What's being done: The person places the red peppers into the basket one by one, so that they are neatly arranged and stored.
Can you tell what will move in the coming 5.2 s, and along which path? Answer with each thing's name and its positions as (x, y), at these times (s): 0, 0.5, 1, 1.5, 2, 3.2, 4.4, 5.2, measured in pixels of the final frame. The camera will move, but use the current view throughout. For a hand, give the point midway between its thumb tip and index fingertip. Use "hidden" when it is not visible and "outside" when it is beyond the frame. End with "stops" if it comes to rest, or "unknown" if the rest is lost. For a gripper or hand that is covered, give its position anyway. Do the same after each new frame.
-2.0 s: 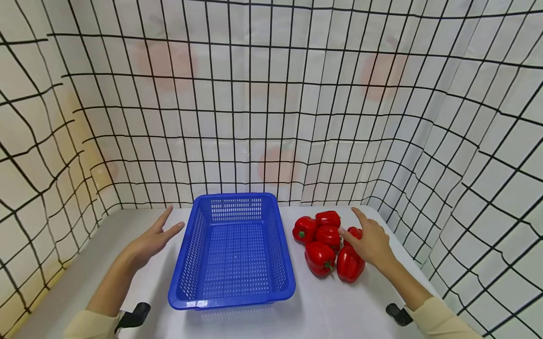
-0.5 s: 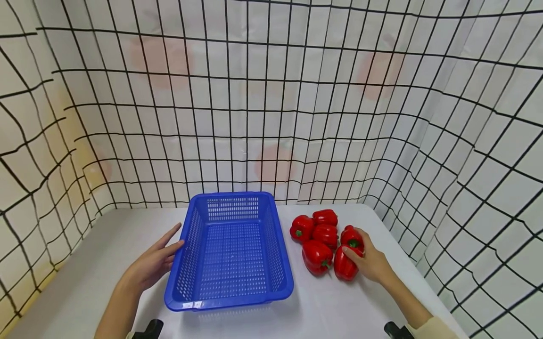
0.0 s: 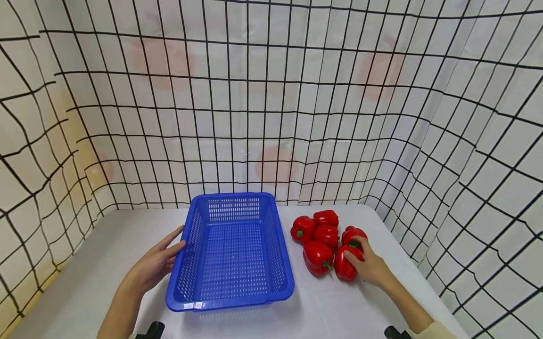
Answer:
red bell pepper: (347, 264) (347, 264) (347, 263) (347, 256) (344, 241) (308, 209) (234, 194) (213, 209)
right hand: (352, 246) (351, 248) (350, 247) (351, 241) (349, 233) (314, 203) (239, 189) (220, 204)

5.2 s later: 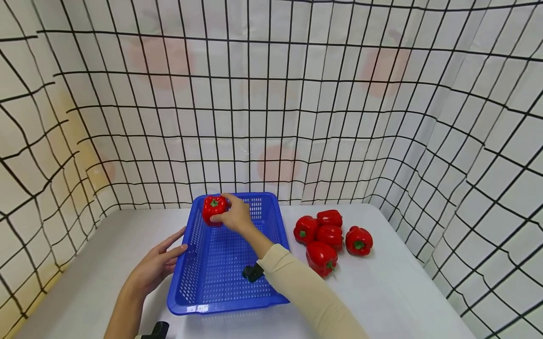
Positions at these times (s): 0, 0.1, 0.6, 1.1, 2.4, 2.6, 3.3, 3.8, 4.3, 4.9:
red bell pepper: (215, 210) (216, 212) (218, 217) (220, 221) stops
right hand: (222, 205) (222, 207) (224, 212) (226, 216) (225, 218) (225, 218) (225, 210) (242, 198) (270, 192) (313, 196)

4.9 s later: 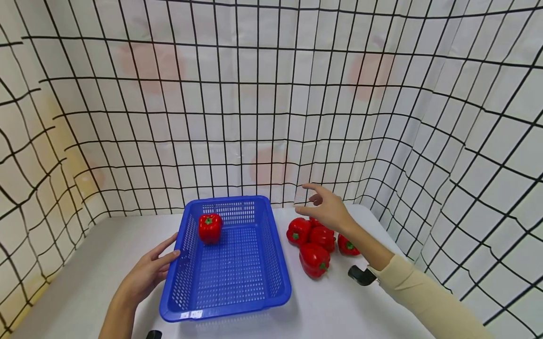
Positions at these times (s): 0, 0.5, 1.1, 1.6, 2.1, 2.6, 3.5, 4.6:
right hand: (304, 197) (331, 207) (344, 223) (346, 233) (348, 240) (348, 245) (350, 246) (351, 239)

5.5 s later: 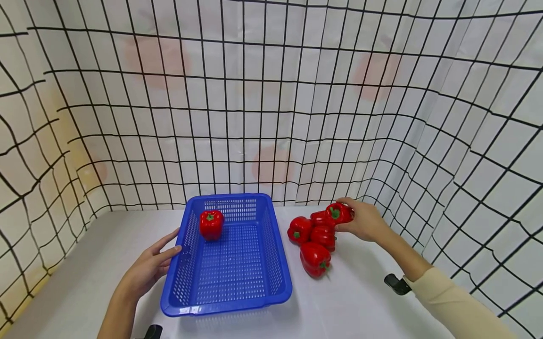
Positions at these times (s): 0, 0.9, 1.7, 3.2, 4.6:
red bell pepper: (339, 214) (321, 211) (291, 204) (252, 201) (246, 217)
right hand: (340, 214) (322, 208) (293, 200) (255, 198) (249, 215)

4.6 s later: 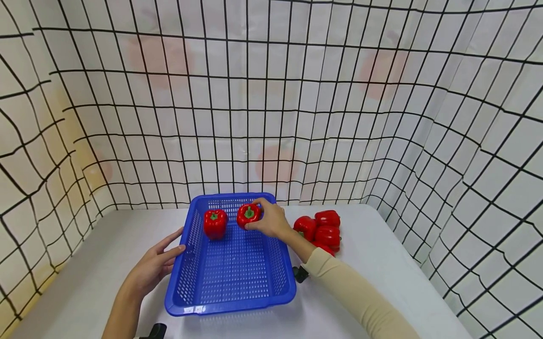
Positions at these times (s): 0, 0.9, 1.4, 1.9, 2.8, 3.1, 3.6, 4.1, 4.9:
right hand: (253, 214) (252, 218) (252, 221) (253, 223) (253, 223) (252, 220) (254, 214) (269, 210) (293, 216)

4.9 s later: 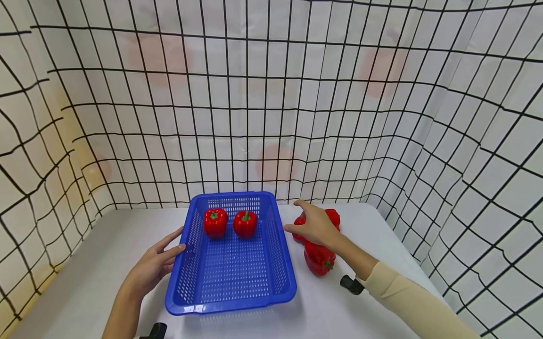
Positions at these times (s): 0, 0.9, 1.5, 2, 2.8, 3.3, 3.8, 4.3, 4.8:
right hand: (294, 215) (319, 238) (321, 251) (322, 255) (322, 257) (322, 259) (321, 259) (321, 255) (322, 250)

